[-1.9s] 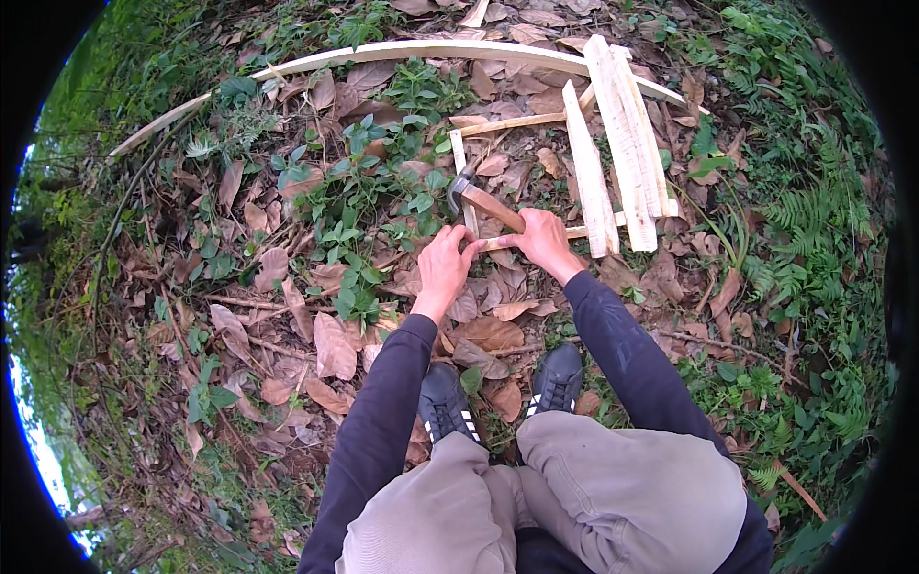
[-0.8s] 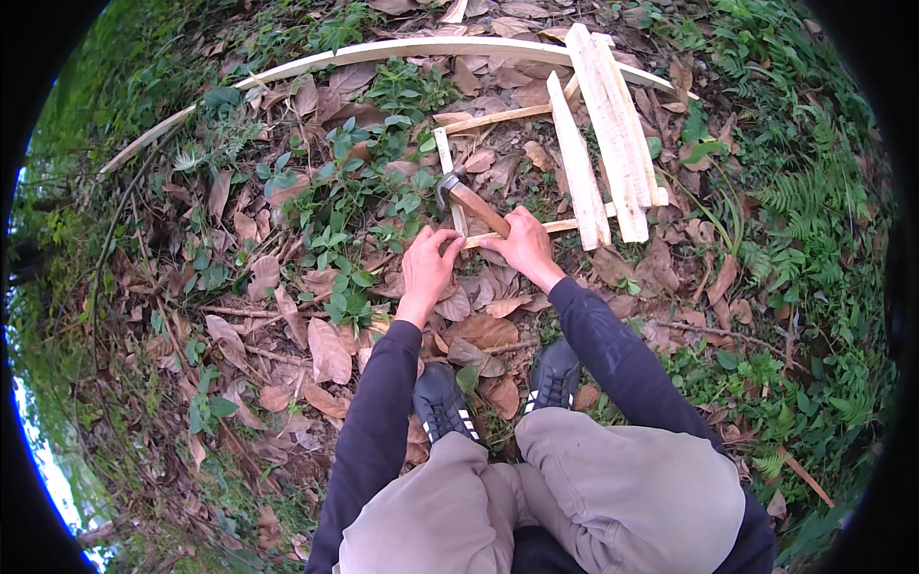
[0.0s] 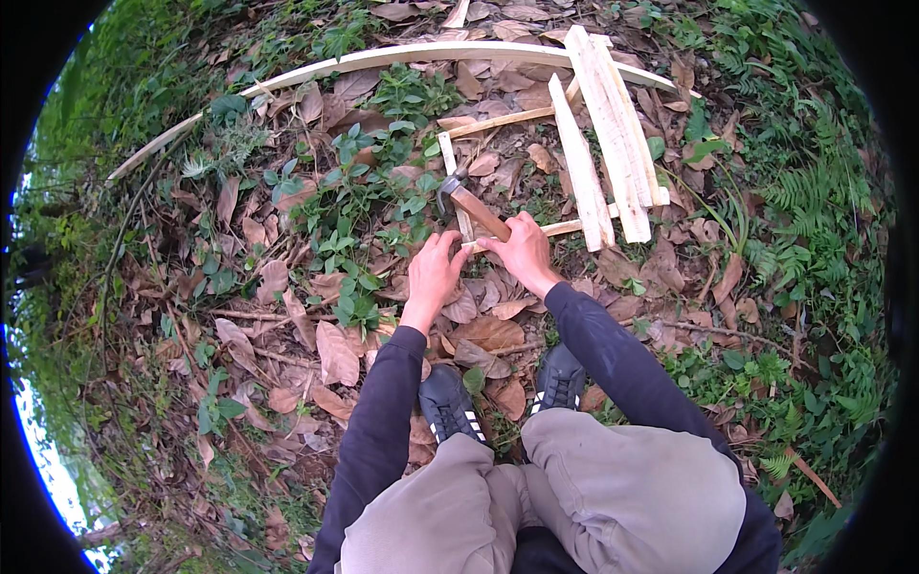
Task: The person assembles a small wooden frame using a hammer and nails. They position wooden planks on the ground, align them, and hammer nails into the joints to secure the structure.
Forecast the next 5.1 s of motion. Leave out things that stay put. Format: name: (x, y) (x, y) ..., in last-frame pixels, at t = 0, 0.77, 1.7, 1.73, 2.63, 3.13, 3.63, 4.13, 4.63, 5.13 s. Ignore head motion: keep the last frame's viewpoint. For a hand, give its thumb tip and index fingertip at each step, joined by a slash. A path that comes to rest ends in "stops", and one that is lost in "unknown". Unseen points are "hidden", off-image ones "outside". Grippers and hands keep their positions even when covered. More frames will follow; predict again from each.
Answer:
claw hammer with wooden handle: (475, 207) (475, 209) (474, 210) (475, 211) (474, 210) (474, 212) (497, 201) (520, 249) stops
small metal nail: hidden (448, 243) (468, 245) stops
left hand: (467, 248)/(457, 234) (446, 249)/(445, 238) (467, 250)/(466, 242) (466, 250)/(465, 242) (469, 247)/(466, 239) stops
right hand: (481, 243)/(509, 233) (481, 242)/(507, 235) (478, 242)/(506, 233) (478, 243)/(506, 233) (478, 239)/(507, 231) (479, 242)/(507, 234) (505, 232)/(519, 226) (541, 280)/(545, 262) stops

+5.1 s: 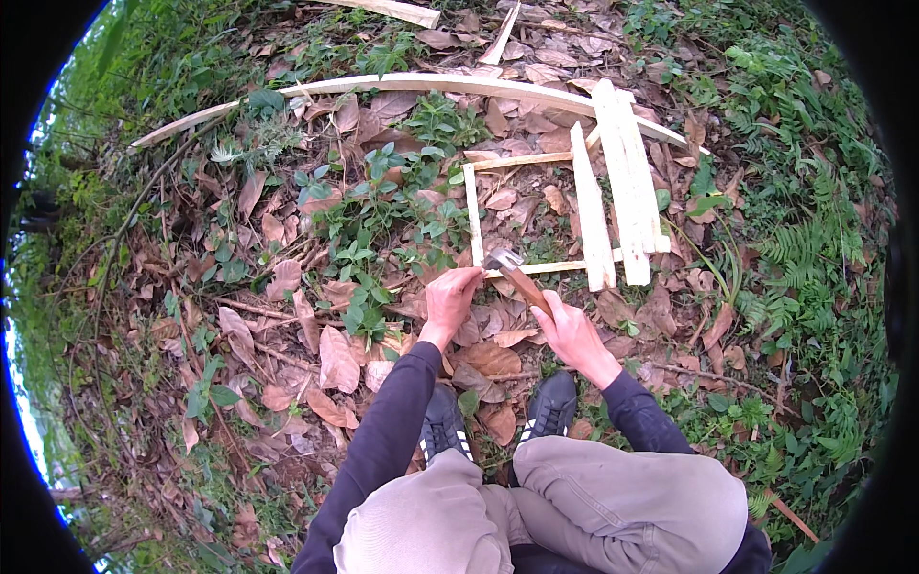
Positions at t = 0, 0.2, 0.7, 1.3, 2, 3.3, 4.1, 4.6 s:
claw hammer with wooden handle: (521, 281) (521, 281) (524, 277) (523, 281) (512, 283) (529, 279) (515, 241) (516, 242)
right hand: (538, 311)/(545, 294) (537, 312)/(545, 292) (541, 308)/(548, 292) (538, 310)/(546, 295) (532, 314)/(540, 296) (540, 310)/(549, 298) (520, 274)/(530, 262) (520, 276)/(531, 267)

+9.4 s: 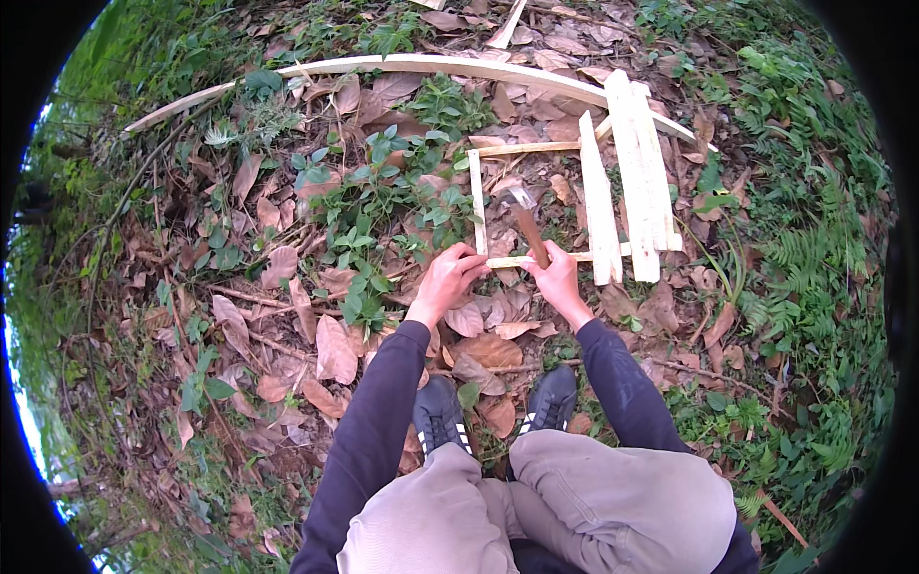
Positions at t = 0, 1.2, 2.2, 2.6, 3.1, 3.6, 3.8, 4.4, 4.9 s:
claw hammer with wooden handle: (528, 225) (528, 280) (536, 275) (531, 274) (528, 277) (525, 276) (532, 271) (526, 270) (520, 273)
right hand: (524, 263)/(535, 255) (542, 308)/(556, 306) (545, 306)/(555, 302) (541, 303)/(553, 297) (541, 307)/(553, 303) (537, 305)/(552, 301) (542, 298)/(557, 295) (541, 297)/(555, 290) (538, 303)/(552, 296)

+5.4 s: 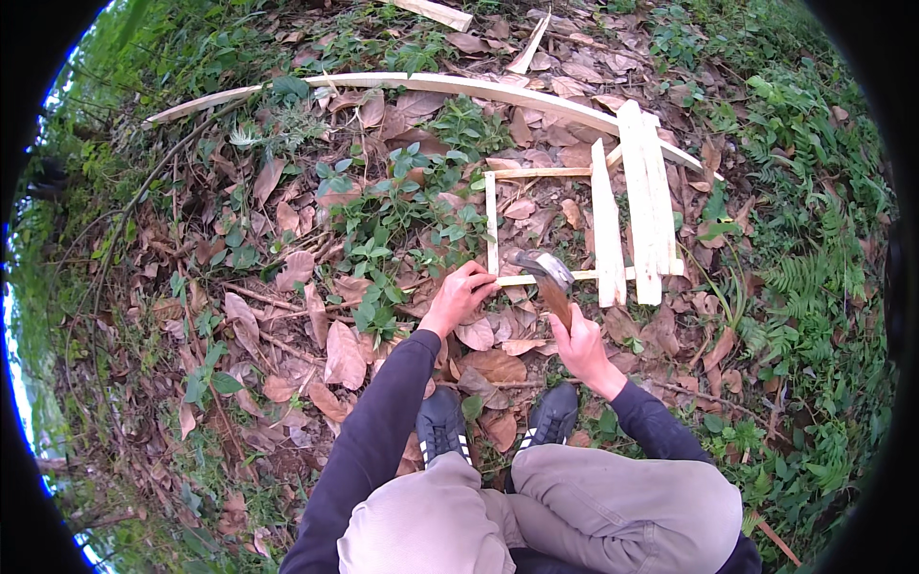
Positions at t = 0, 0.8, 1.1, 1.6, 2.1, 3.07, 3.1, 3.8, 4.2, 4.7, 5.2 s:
claw hammer with wooden handle: (551, 290) (531, 293) (531, 295) (557, 288) (553, 285) (541, 282) (542, 278) (517, 238) stops
right hand: (549, 318)/(561, 317) (546, 321)/(559, 317) (545, 322)/(559, 319) (553, 317)/(561, 315) (554, 315)/(563, 317) (541, 308)/(555, 308) (540, 305)/(553, 304) (513, 278)/(530, 275) stops

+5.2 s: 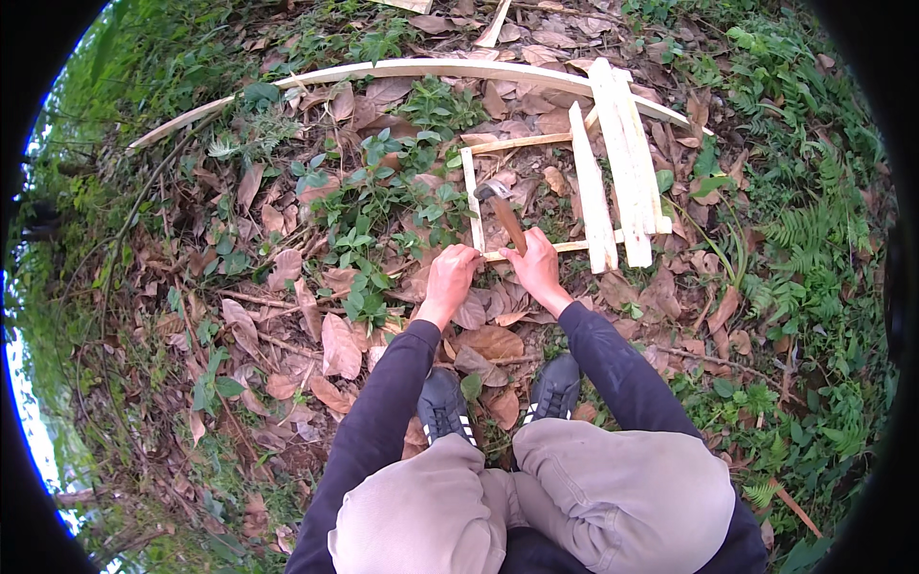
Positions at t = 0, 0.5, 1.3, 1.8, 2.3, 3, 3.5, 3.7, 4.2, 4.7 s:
claw hammer with wooden handle: (505, 215) (525, 258) (525, 265) (525, 263) (516, 265) (533, 277) (523, 244) (516, 251) (524, 224) (524, 225)
right hand: (503, 251)/(521, 247) (539, 284)/(553, 282) (537, 291)/(551, 287) (539, 290)/(552, 285) (535, 293)/(548, 289) (543, 302)/(557, 299) (531, 273)/(543, 272) (527, 281)/(538, 277) (526, 251)/(543, 249) (526, 253)/(542, 250)

